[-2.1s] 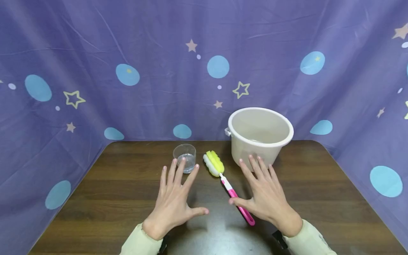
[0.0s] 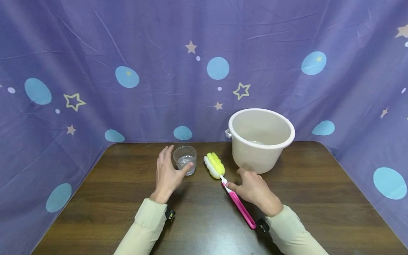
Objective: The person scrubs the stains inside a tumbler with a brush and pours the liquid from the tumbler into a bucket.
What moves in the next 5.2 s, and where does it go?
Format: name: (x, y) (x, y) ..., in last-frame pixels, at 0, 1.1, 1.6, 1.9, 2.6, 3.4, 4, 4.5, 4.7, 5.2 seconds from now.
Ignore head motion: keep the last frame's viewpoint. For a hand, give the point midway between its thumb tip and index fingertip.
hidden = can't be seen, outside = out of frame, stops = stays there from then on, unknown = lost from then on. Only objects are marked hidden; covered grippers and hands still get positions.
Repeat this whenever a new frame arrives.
sponge brush with pink handle: (228, 187) (228, 187) (227, 187) (227, 187) (232, 183) (235, 176) (235, 172) (234, 167) (233, 166) (229, 164)
right hand: (227, 180) (225, 197) (225, 200) (225, 199) (231, 190) (234, 180) (234, 177) (232, 172) (231, 172) (227, 169)

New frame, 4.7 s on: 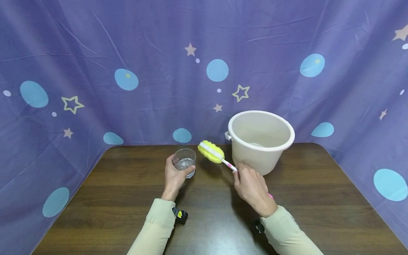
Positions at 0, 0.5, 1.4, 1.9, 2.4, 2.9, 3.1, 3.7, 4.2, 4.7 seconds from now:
sponge brush with pink handle: (233, 169) (230, 166) (219, 164) (217, 163) (213, 158) (209, 151) (207, 148) (198, 143) (192, 141) (191, 143)
right hand: (231, 174) (227, 171) (218, 168) (216, 166) (213, 162) (208, 152) (206, 149) (194, 141) (187, 140) (186, 144)

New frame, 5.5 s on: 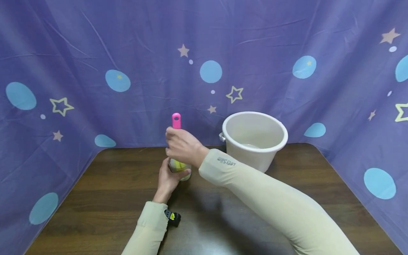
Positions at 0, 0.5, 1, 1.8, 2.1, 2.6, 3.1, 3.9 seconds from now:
sponge brush with pink handle: (178, 147) (180, 146) (187, 145) (181, 147) (180, 149) (185, 146) (187, 146) (182, 148)
right hand: (171, 148) (172, 146) (179, 147) (172, 150) (172, 149) (178, 146) (180, 149) (174, 149)

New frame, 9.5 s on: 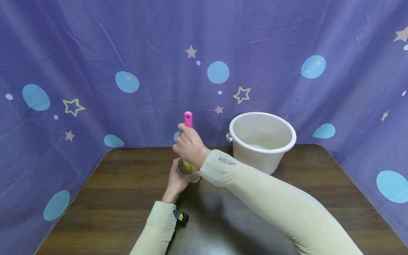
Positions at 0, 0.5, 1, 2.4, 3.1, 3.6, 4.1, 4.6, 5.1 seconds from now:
sponge brush with pink handle: (188, 147) (193, 147) (188, 148) (193, 147) (189, 149) (192, 147) (197, 146) (192, 147) (190, 147)

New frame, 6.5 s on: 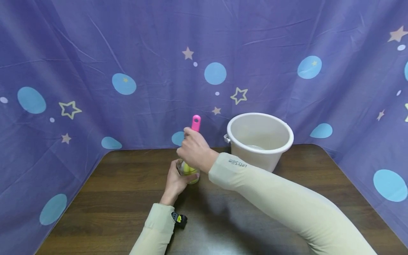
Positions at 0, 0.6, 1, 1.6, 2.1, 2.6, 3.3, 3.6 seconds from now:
sponge brush with pink handle: (191, 149) (188, 149) (193, 148) (199, 147) (205, 152) (210, 158) (214, 161) (215, 162)
right hand: (183, 155) (181, 152) (186, 150) (191, 151) (202, 152) (206, 157) (212, 164) (213, 165)

